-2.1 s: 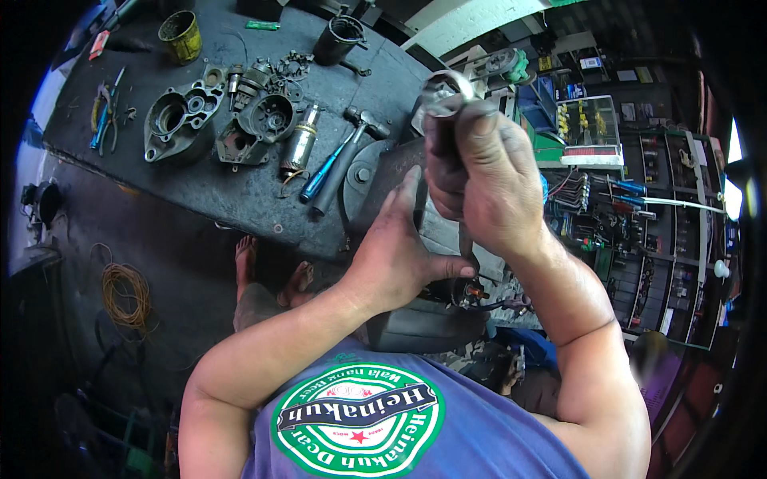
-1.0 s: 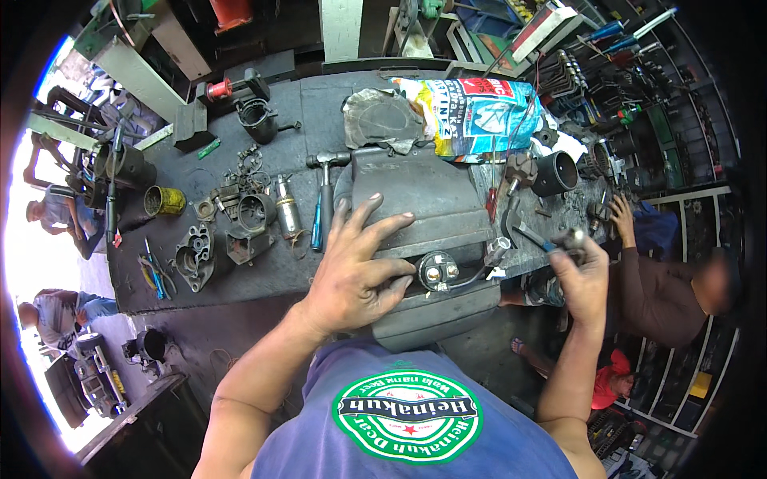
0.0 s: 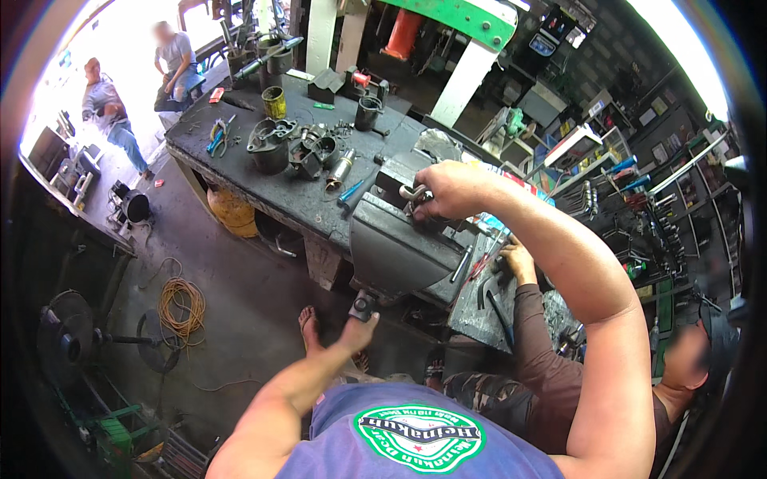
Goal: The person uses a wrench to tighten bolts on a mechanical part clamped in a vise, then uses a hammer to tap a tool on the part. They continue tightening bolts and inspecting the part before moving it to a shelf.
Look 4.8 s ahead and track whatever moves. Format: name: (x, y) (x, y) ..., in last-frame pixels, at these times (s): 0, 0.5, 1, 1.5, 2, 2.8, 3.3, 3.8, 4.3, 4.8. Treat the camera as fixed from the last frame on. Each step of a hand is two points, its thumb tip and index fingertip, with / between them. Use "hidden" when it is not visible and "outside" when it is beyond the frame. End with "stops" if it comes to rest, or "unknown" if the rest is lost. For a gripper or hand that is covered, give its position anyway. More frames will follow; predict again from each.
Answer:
offset ring wrench: (413, 194) (411, 189) (407, 197) (415, 213) (429, 239) (437, 235) (439, 233) (438, 210) (422, 201) (426, 199)
steel vise handle bar: (362, 309) (331, 259) (304, 263) (304, 263) (304, 263) (304, 263) (304, 263) (304, 263) (277, 282) (368, 315)
starter solenoid with cable: (419, 211) (418, 208) (416, 212) (417, 217) (423, 227) (430, 228) (434, 231) (437, 222) (432, 215) (436, 213)
left hand: (385, 320)/(379, 314) (304, 268)/(356, 265) (294, 310)/(301, 310) (372, 235)/(382, 212) (404, 249)/(413, 253) (414, 262)/(422, 249) (410, 262)/(418, 253) (349, 283)/(338, 283) (319, 261)/(323, 264) (397, 353)/(405, 335)
right hand: (419, 217)/(425, 195) (413, 213)/(426, 194) (415, 217)/(433, 202) (423, 231)/(440, 218) (430, 241)/(445, 221) (429, 239)/(449, 222) (440, 230)/(452, 222) (434, 219)/(452, 213) (425, 209)/(447, 196) (426, 206)/(447, 192)

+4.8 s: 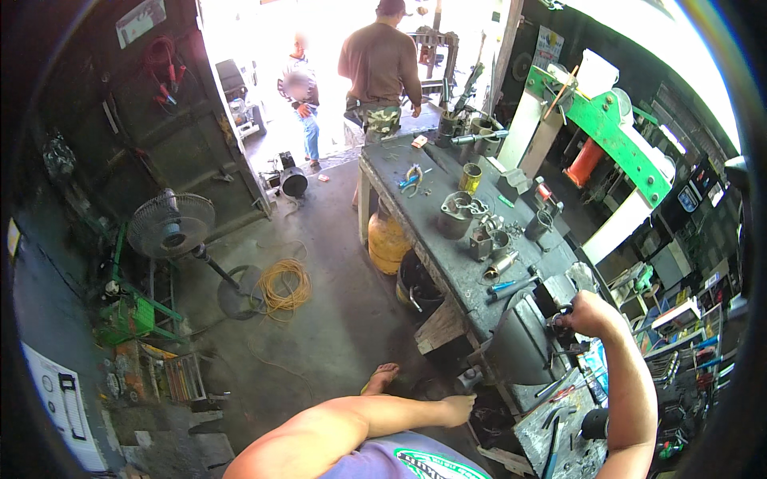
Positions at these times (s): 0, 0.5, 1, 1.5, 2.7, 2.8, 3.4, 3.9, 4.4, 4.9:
offset ring wrench: (561, 319) (558, 318) (557, 316) (551, 295) (546, 423) (569, 424) (583, 403) (579, 422) stops
red-handled screwdriver: (563, 393) (563, 393) (563, 393) (563, 393) (563, 393) (563, 393) (563, 393) (569, 396) (576, 410) (585, 424)
steel vise handle bar: (471, 386) (487, 373) (499, 374) (542, 367) hidden hidden hidden hidden hidden hidden
left hand: (454, 431)/(471, 420) (476, 397)/(473, 375) (472, 376)/(463, 368) (471, 256)/(476, 270) (537, 331)/(553, 307) (539, 334)/(552, 308) (544, 333)/(541, 310) (539, 335)/(542, 314) (547, 331)/(555, 310) (560, 410)/(590, 407)
right hand: (558, 324)/(576, 320) (554, 325)/(572, 323) (552, 321)/(567, 320) (541, 314)/(555, 310) (546, 433)/(549, 416) (564, 433)/(572, 414) (573, 404)/(585, 393) (556, 398)/(570, 391) (564, 409)/(592, 399) (567, 425)/(585, 420)

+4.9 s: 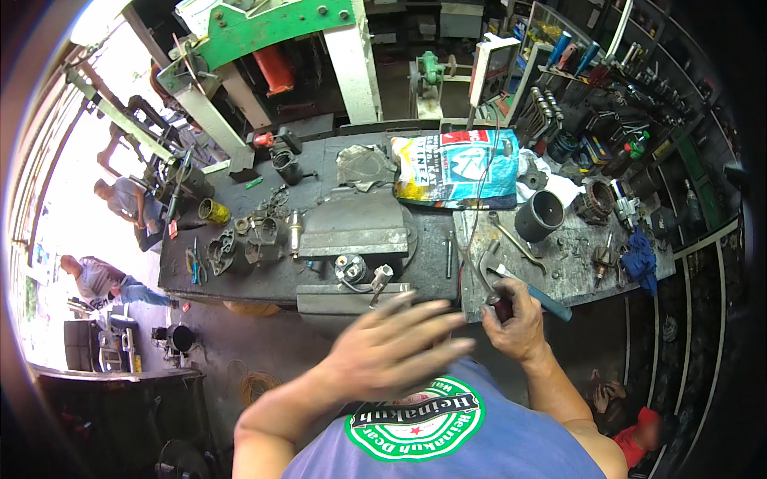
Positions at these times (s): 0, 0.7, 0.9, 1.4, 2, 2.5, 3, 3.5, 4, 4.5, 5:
red-handled screwdriver: (496, 301) (287, 203) (320, 222) (334, 221) (335, 220) (334, 219) (325, 220) (318, 235) (313, 232) (301, 182) (341, 154)
claw hammer with blue grip: (527, 289) (522, 290) (520, 290) (512, 282) (510, 273) (508, 271) (503, 264) (508, 270) (512, 276) (510, 277) (524, 301)
left hand: (428, 358)/(453, 332) (293, 218)/(279, 204) (325, 235)/(314, 217) (342, 232)/(328, 218) (340, 229)/(328, 218) (341, 229)/(328, 217) (335, 226)/(318, 210) (337, 235)/(316, 217) (335, 232)/(318, 214) (307, 184)/(310, 181) (347, 122)/(380, 135)
right hand: (484, 309)/(497, 287) (505, 284)/(515, 268) (508, 284)/(517, 268) (504, 274)/(514, 260) (503, 270)/(513, 255) (504, 268)/(515, 255) (501, 267)/(513, 258) (499, 270)/(513, 257) (502, 273)/(515, 259) (505, 275)/(515, 260) (515, 296)/(527, 298)

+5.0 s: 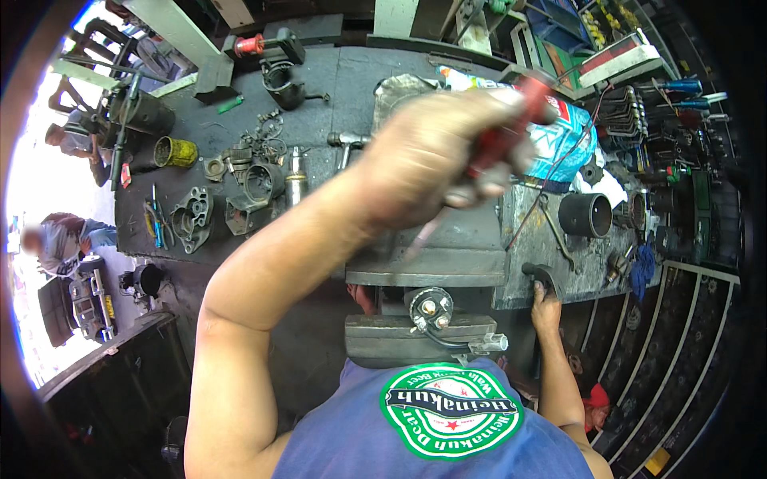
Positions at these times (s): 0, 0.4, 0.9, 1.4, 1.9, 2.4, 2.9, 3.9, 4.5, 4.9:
red-handled screwdriver: (489, 153) (568, 207) (580, 236) (587, 281) (585, 282) (558, 196) (599, 222) (593, 282) (587, 268) (584, 269)
claw hammer with blue grip: (543, 287) (554, 299) (629, 290) (684, 300) (668, 310) (671, 307) (658, 301) (700, 323) (710, 288) (691, 295)
left hand: (511, 89)/(535, 124) (601, 181)/(595, 199) (600, 254)/(600, 226) (598, 307)/(614, 272) (587, 310)/(604, 274) (589, 172)/(592, 192) (616, 209)/(614, 218) (612, 310)/(624, 272) (607, 290)/(615, 253) (605, 293)/(612, 251)
right hand: (538, 283)/(544, 283) (547, 292)/(553, 290) (640, 278)/(622, 270) (697, 275)/(673, 266) (684, 286)/(659, 292) (695, 293)/(675, 273) (677, 286)/(652, 291) unknown

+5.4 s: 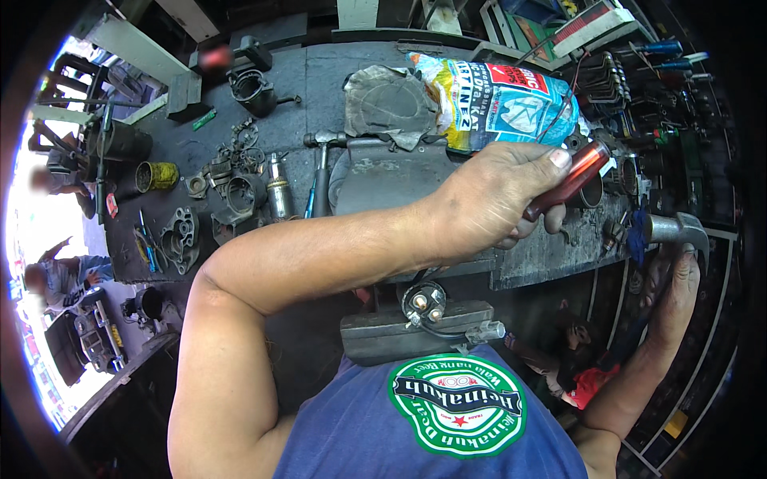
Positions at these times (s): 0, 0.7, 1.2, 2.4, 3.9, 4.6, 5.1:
red-handled screwdriver: (546, 200) (596, 230) (600, 253) (592, 232) (593, 246) (588, 241) (581, 225)
claw hammer with blue grip: (676, 261) (673, 259) (696, 272) (690, 268) (696, 256) (698, 251) (688, 241)
left hand: (565, 144)/(563, 201) (611, 219)/(608, 218) (613, 249)/(599, 259) (609, 223)/(580, 263) (624, 244)/(582, 271) (620, 239)/(582, 267) (609, 222)/(574, 249)
right hand: (687, 247)/(662, 245) (691, 243)/(661, 241) (712, 262)/(688, 248) (709, 255)/(680, 246) (705, 247)/(680, 242) (707, 240)/(681, 233) (706, 218)/(680, 209)

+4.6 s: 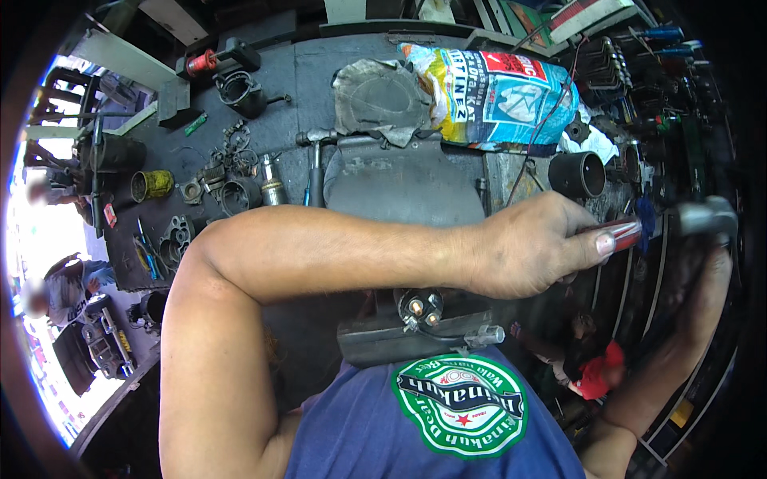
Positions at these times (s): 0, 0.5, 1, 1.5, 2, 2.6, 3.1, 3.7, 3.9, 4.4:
offset ring wrench: (535, 182) (535, 182) (535, 182) (535, 182) (535, 182) (535, 182) (557, 212) (664, 273) (559, 153) (442, 161)
red-handled screwdriver: (591, 239) (583, 223) (501, 158) (255, 132) (254, 239) (290, 207) (320, 184) stops
claw hammer with blue grip: (705, 249) (695, 238) (684, 252) (583, 255) (550, 248) (554, 262) stops
left hand: (625, 242)/(584, 266) (614, 223)/(576, 248) (500, 87)/(541, 153) (194, 97)/(284, 44) (244, 213)/(239, 200) (309, 202)/(301, 182) (284, 264)/(264, 249) (354, 293)/(329, 244) (484, 271)/(481, 208) (426, 230)/(418, 196)
right hand: (714, 238)/(687, 229) (714, 216)/(686, 204) (700, 235)/(679, 218) (569, 249)/(571, 232) (540, 246)/(547, 224) (481, 229)/(484, 216) (536, 180)/(535, 175) (740, 231)/(697, 209) (642, 51)/(563, 76) (423, 2)/(366, 30)

